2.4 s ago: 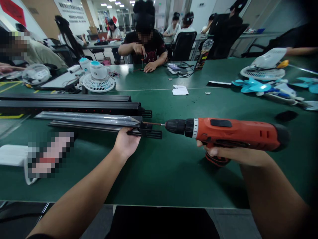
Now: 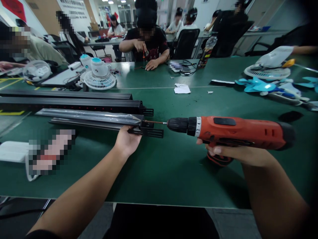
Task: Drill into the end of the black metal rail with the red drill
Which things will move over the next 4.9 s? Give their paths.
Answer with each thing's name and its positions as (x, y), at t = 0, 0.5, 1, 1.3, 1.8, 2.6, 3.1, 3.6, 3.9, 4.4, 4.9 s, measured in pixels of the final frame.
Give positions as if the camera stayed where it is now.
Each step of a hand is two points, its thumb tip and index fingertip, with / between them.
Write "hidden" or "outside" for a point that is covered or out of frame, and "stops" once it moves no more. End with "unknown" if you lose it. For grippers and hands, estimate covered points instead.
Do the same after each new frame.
right hand: (206, 148)/(201, 140) (205, 147)/(205, 145) (205, 147)/(202, 143) (205, 147)/(202, 142) (205, 148)/(200, 140) (206, 148)/(199, 139) (205, 148)/(202, 143) (206, 147)/(201, 141) (206, 147)/(203, 143) (205, 147)/(203, 143) (204, 147)/(199, 140)

